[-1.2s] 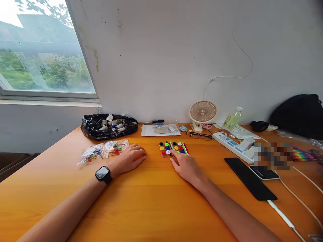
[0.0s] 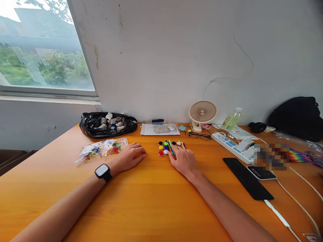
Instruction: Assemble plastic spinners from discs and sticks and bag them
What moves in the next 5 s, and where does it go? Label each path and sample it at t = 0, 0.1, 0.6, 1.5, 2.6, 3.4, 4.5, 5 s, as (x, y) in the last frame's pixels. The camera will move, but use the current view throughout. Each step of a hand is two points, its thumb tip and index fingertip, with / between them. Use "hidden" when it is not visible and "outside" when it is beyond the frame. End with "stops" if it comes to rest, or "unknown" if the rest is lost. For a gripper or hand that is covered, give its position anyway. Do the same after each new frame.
right hand: (170, 150)/(172, 146) (171, 148)/(172, 145) (173, 150)/(171, 147) (171, 150)/(170, 149) (176, 149)/(174, 151) (176, 149)/(173, 148) (177, 148)/(177, 148) (173, 153)/(173, 155)

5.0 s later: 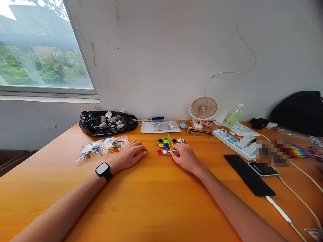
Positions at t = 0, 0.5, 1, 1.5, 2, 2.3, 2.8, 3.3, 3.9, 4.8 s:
white plastic disc: (165, 152) (165, 152) (165, 152) (165, 152) (165, 152) (165, 152) (165, 152) (165, 152) (163, 161) (163, 169)
white plastic stick: (172, 151) (183, 150) (177, 155) (175, 153) (182, 149) (181, 153) (172, 159) (173, 158) (172, 164) (159, 162)
left hand: (146, 152)/(147, 152) (146, 152)/(147, 152) (146, 152)/(147, 152) (146, 152)/(147, 152) (146, 152)/(147, 152) (146, 152)/(147, 152) (146, 152)/(148, 152) (146, 152)/(147, 152) (155, 164)/(156, 162) (164, 170)/(161, 159)
right hand: (173, 151)/(173, 152) (180, 150)/(181, 150) (174, 149)/(173, 144) (176, 146)/(175, 147) (178, 144)/(180, 148) (179, 149)/(180, 148) (168, 152)/(168, 147) (169, 152)/(171, 154) (165, 162)/(164, 160) (162, 160)/(162, 157)

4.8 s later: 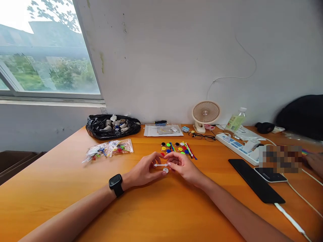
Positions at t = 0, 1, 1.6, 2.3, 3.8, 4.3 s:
white plastic stick: (161, 165) (160, 170) (161, 171) (165, 172) (165, 177) (165, 177)
left hand: (166, 173)/(164, 162) (166, 174)/(167, 172) (165, 176)/(165, 173) (166, 177)/(164, 177) (153, 161)/(150, 163) (153, 161)/(151, 163)
right hand: (165, 163)/(165, 160) (163, 168)/(166, 166) (165, 170)/(166, 167) (164, 172)/(165, 167) (177, 158)/(170, 156) (175, 161)/(172, 162)

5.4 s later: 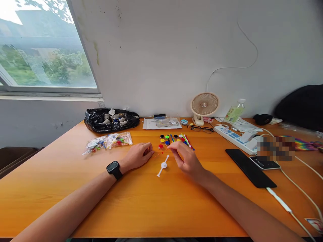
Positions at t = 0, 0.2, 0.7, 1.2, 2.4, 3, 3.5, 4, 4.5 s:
white plastic disc: (164, 165) (164, 165) (164, 165) (171, 165) hidden hidden hidden hidden hidden
white plastic stick: (164, 166) (164, 166) (163, 166) (169, 164) (197, 156) stops
red plastic disc: (161, 147) (161, 147) (161, 147) (161, 147) (161, 147) (161, 155) (162, 162) stops
red plastic stick: (166, 149) (161, 158) (163, 161) hidden hidden (166, 154) (164, 157) (164, 161) (167, 160)
left hand: (153, 152)/(150, 154) (153, 152)/(150, 153) (153, 152)/(150, 154) (153, 152)/(150, 154) (153, 152)/(153, 152) (160, 165)/(166, 153) (163, 166)/(167, 161) (163, 166)/(166, 164) (165, 167)/(165, 167)
right hand: (173, 151)/(168, 150) (170, 157)/(163, 157) (170, 160)/(165, 162) (177, 155)/(177, 159) (183, 148)/(184, 153) (173, 148)/(172, 148) (167, 157)/(168, 156) (170, 159)/(169, 158) (172, 162)/(169, 160)

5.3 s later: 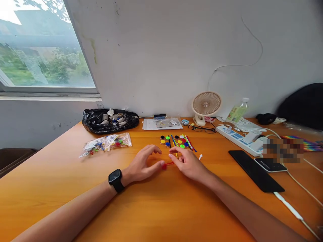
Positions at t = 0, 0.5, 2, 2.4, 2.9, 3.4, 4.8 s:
yellow plastic disc: (163, 142) (163, 142) (163, 142) (163, 142) (163, 142) (158, 147) (145, 170)
yellow plastic stick: (175, 146) (175, 146) (174, 143) (172, 142) (170, 143) (165, 148) (166, 163)
left hand: (163, 162)/(162, 156) (151, 151)/(150, 152) (151, 153)/(153, 153) (151, 152)/(153, 153) (151, 153)/(153, 153) (152, 150)/(153, 145) (153, 162)/(155, 157)
right hand: (168, 158)/(167, 155) (179, 148)/(176, 148) (181, 145)/(173, 145) (179, 146)/(173, 147) (177, 148)/(170, 147) (176, 151)/(168, 151) (175, 154)/(169, 159)

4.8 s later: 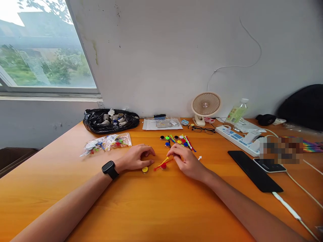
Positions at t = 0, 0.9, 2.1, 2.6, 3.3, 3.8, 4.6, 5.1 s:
red plastic disc: (164, 165) (168, 170) (202, 173) stops
red plastic stick: (161, 166) (165, 169) (196, 162) stops
yellow plastic disc: (145, 169) (145, 169) (145, 169) (163, 165) stops
yellow plastic stick: (165, 161) (172, 181) (183, 156) (163, 161) (161, 163) (166, 163) stops
left hand: (153, 162)/(155, 156) (153, 161)/(154, 157) (157, 165)/(162, 158) (165, 169)/(167, 156) (166, 167)/(165, 164) (165, 167)/(165, 167) (149, 147)/(154, 144) (150, 149)/(150, 152)
right hand: (175, 154)/(168, 158) (170, 174)/(170, 174) (181, 148)/(184, 151) (170, 156)/(166, 158) (173, 163)/(170, 167) (172, 164)/(171, 169) (175, 142)/(170, 149) (179, 145)/(177, 145)

